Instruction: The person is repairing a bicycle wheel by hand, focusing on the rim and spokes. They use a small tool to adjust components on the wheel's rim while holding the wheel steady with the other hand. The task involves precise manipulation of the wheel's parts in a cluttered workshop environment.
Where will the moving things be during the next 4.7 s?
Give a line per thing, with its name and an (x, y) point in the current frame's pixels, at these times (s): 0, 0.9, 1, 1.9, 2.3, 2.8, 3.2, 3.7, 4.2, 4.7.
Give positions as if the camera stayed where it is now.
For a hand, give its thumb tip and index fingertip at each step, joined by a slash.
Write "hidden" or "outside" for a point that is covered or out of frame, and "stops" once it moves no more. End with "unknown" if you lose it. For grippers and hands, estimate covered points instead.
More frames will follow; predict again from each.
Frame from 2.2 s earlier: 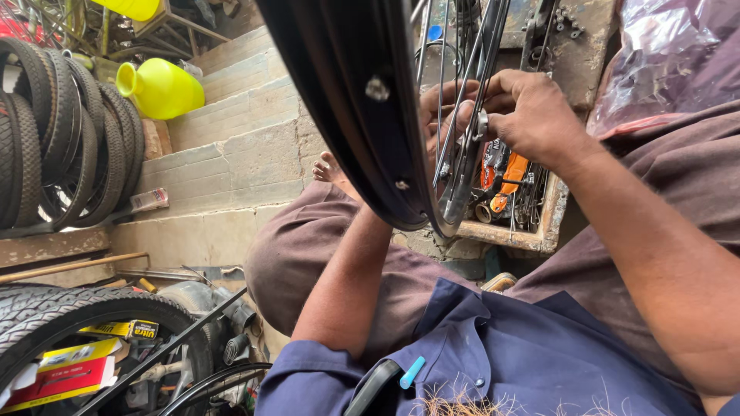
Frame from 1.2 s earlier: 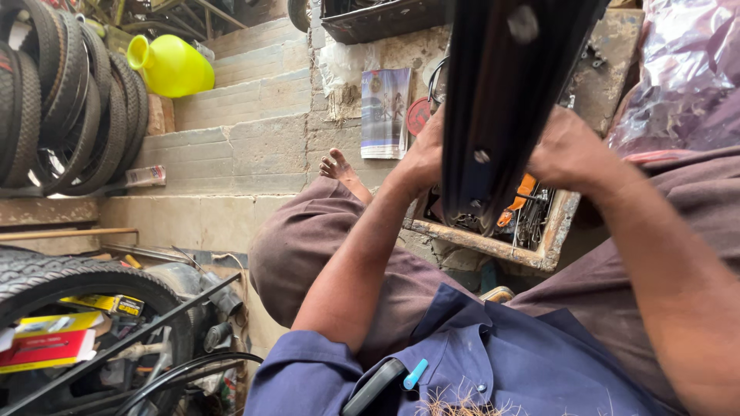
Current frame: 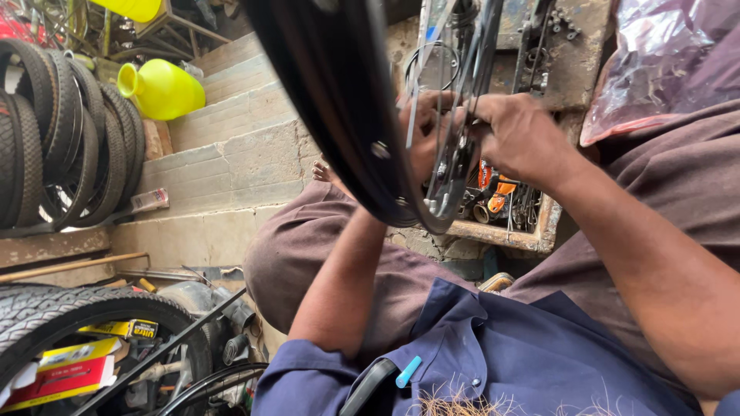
black spoked bicycle wheel: (376, 104) (406, 105) (397, 105) (481, 75) (525, 50) (538, 39) (546, 43) (552, 43) (552, 54) (472, 93)
left hand: (461, 110)/(457, 97) (409, 128)/(430, 122) (406, 126)/(426, 119) (457, 125)/(462, 107) (474, 113)/(476, 99) (475, 110)/(476, 92) (478, 103)/(484, 88) (476, 103)/(477, 79) (475, 104)/(472, 83) (456, 133)/(444, 89)
right hand: (471, 127)/(459, 130) (480, 130)/(481, 128) (480, 133)/(458, 126) (508, 147)/(514, 139) (490, 145)/(485, 121) (483, 137)/(474, 129) (504, 96)/(503, 80) (493, 139)/(485, 106) (503, 136)/(499, 112) (482, 128)/(485, 127)

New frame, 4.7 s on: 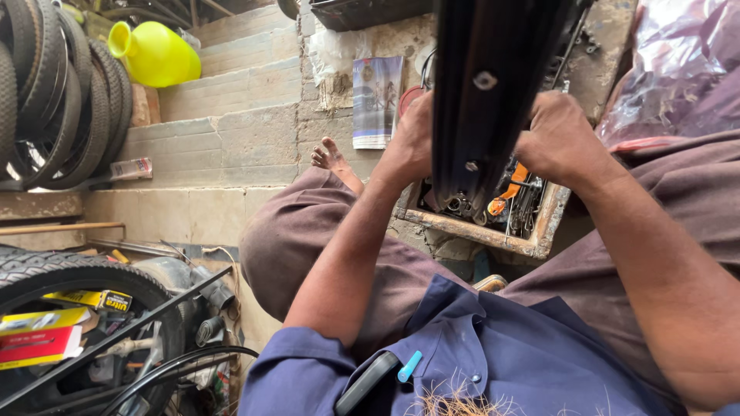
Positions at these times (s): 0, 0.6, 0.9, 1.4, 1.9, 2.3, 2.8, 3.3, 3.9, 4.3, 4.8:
black spoked bicycle wheel: (491, 92) (480, 92) (497, 94) (491, 92) (563, 76) (579, 67) (528, 78) (483, 89) (474, 89) (506, 90) (469, 90)
left hand: (470, 131)/(463, 86) (473, 134)/(472, 108) (475, 143)/(474, 116) (473, 132)/(468, 90) (498, 109)/(496, 65) (505, 111)/(510, 84) (501, 126)/(497, 75) (475, 131)/(474, 99) (464, 133)/(466, 117) (484, 137)/(482, 95) (464, 154)/(465, 110)
right hand: (497, 129)/(499, 129) (508, 95)/(512, 102) (506, 118)/(509, 121) (492, 119)/(497, 123) (529, 71)/(537, 63) (507, 125)/(505, 112) (487, 134)/(488, 103) (516, 111)/(518, 109) (495, 128)/(497, 112) (492, 128)/(487, 120) (490, 137)/(491, 128)

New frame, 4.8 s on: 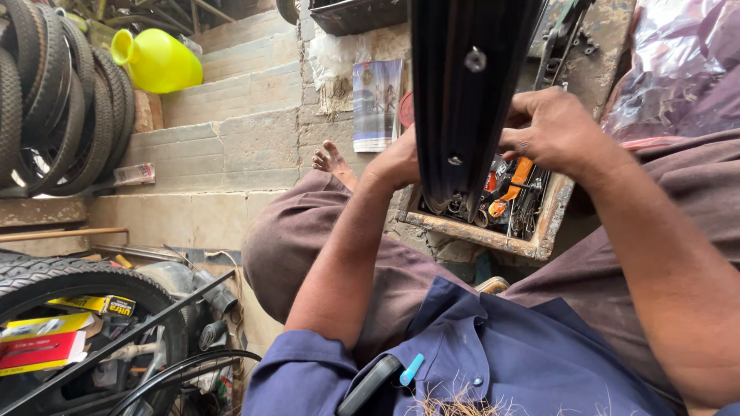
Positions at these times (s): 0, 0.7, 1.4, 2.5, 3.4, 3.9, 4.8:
black spoked bicycle wheel: (468, 92) (503, 89) (502, 79) (447, 97) (491, 10) outside outside
left hand: (464, 156)/(465, 113) (482, 134)/(474, 83) (485, 125)/(478, 81) (448, 128)/(460, 105) (468, 121)/(475, 107) (492, 127)/(494, 121) (506, 121)/(501, 126)
right hand: (489, 139)/(491, 130) (540, 122)/(532, 112) (494, 146)/(489, 134) (502, 102)/(506, 84) (503, 150)/(487, 108) (504, 151)/(494, 131) (527, 127)/(529, 123)

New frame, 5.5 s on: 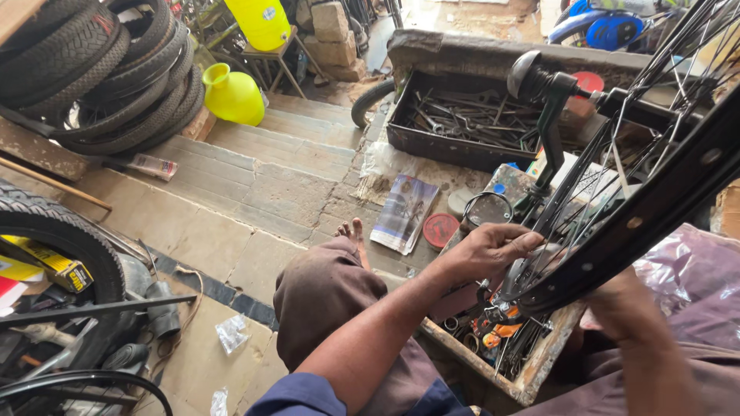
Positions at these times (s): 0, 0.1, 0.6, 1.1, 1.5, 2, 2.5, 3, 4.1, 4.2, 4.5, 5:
black spoked bicycle wheel: (642, 168) (632, 172) (618, 192) (620, 193) (616, 196) (620, 198) (622, 199) (616, 201) (613, 209) (612, 210) stops
small round metal spoke wrench: hidden hidden (522, 286) (519, 286) (524, 279) (530, 270) (537, 260) hidden hidden hidden hidden hidden
left hand: (535, 239)/(543, 246) (538, 241)/(548, 243) (545, 257)/(553, 254) (544, 246)/(544, 242) (539, 256)/(534, 244) (539, 253)/(529, 245) (549, 258)/(547, 226) (546, 250)/(548, 243) (545, 250)/(542, 244) (545, 251)/(541, 243) (545, 250)/(536, 239) (549, 254)/(539, 248)
right hand: (560, 264)/(560, 258) (584, 252)/(584, 244) (555, 266)/(553, 247) (544, 262)/(540, 251) (534, 277)/(527, 257) (537, 278)/(527, 261) (552, 264)/(550, 246) (537, 278)/(538, 258) (535, 277)/(532, 257) (533, 275)/(535, 256) (535, 268)/(534, 260) (550, 280)/(546, 261)

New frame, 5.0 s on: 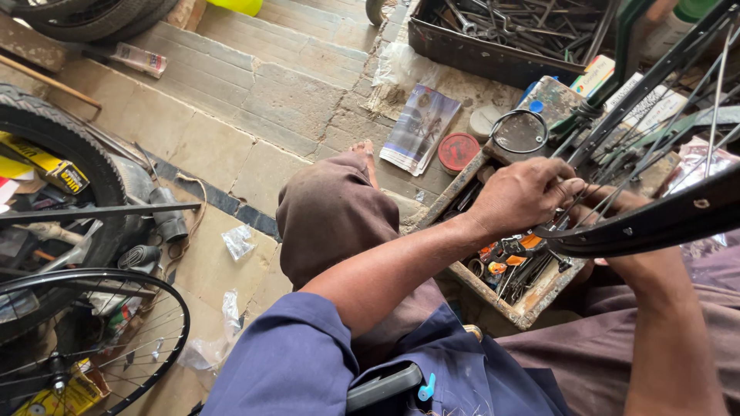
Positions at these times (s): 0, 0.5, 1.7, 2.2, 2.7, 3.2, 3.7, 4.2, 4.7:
black spoked bicycle wheel: (671, 133) (673, 142) (666, 147) (664, 150) (660, 153) (660, 152) (665, 143) (662, 144) (657, 163)
left hand: (585, 184)/(573, 177) (590, 191)/(590, 170) (597, 190)/(584, 153) (580, 182)/(579, 173) (584, 183)/(569, 177) (583, 182)/(570, 175) (592, 189)/(588, 167) (593, 186)/(582, 185) (597, 195)/(586, 158)
right hand: (576, 212)/(574, 192) (621, 186)/(637, 166) (602, 186)/(612, 177) (572, 202)/(571, 194) (569, 212)/(560, 202) (572, 213)/(568, 200) (591, 192)/(596, 175) (568, 209)/(569, 192) (588, 196)/(591, 180)

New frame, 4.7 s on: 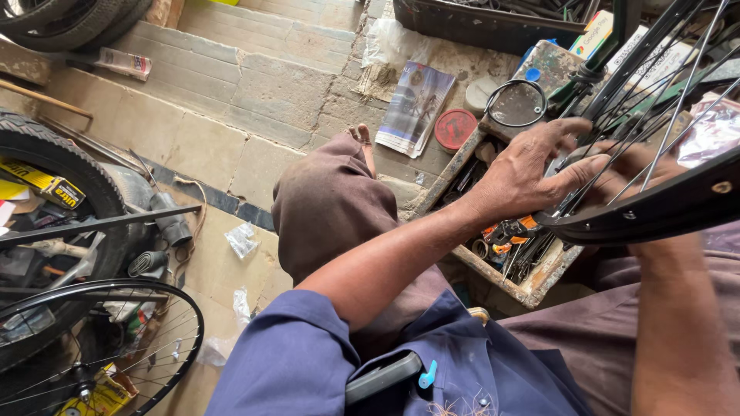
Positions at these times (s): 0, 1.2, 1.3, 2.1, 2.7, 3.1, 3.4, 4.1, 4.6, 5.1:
black spoked bicycle wheel: (665, 127) (559, 113) (548, 107) (595, 114) (572, 88) (580, 87) (582, 83) (594, 92) (605, 89) (595, 87)
small round metal spoke wrench: hidden (592, 145) (576, 151) hidden hidden hidden hidden hidden (574, 176) hidden
left hand: (600, 167)/(587, 127) (560, 170)/(562, 145) (556, 156)/(551, 149) (549, 161)/(538, 145) (528, 185)/(532, 163) (539, 181)/(539, 160) (538, 185)/(543, 160) (549, 175)/(543, 145) (558, 175)/(562, 150) (546, 178)/(551, 150)
right hand: (592, 167)/(595, 150) (590, 153)/(597, 133) (578, 160)/(585, 139) (549, 184)/(548, 169) (548, 170)/(548, 158) (541, 185)/(543, 168) (545, 180)/(551, 175) (551, 181)/(552, 176) (572, 180)/(568, 164) (555, 189)/(552, 166)

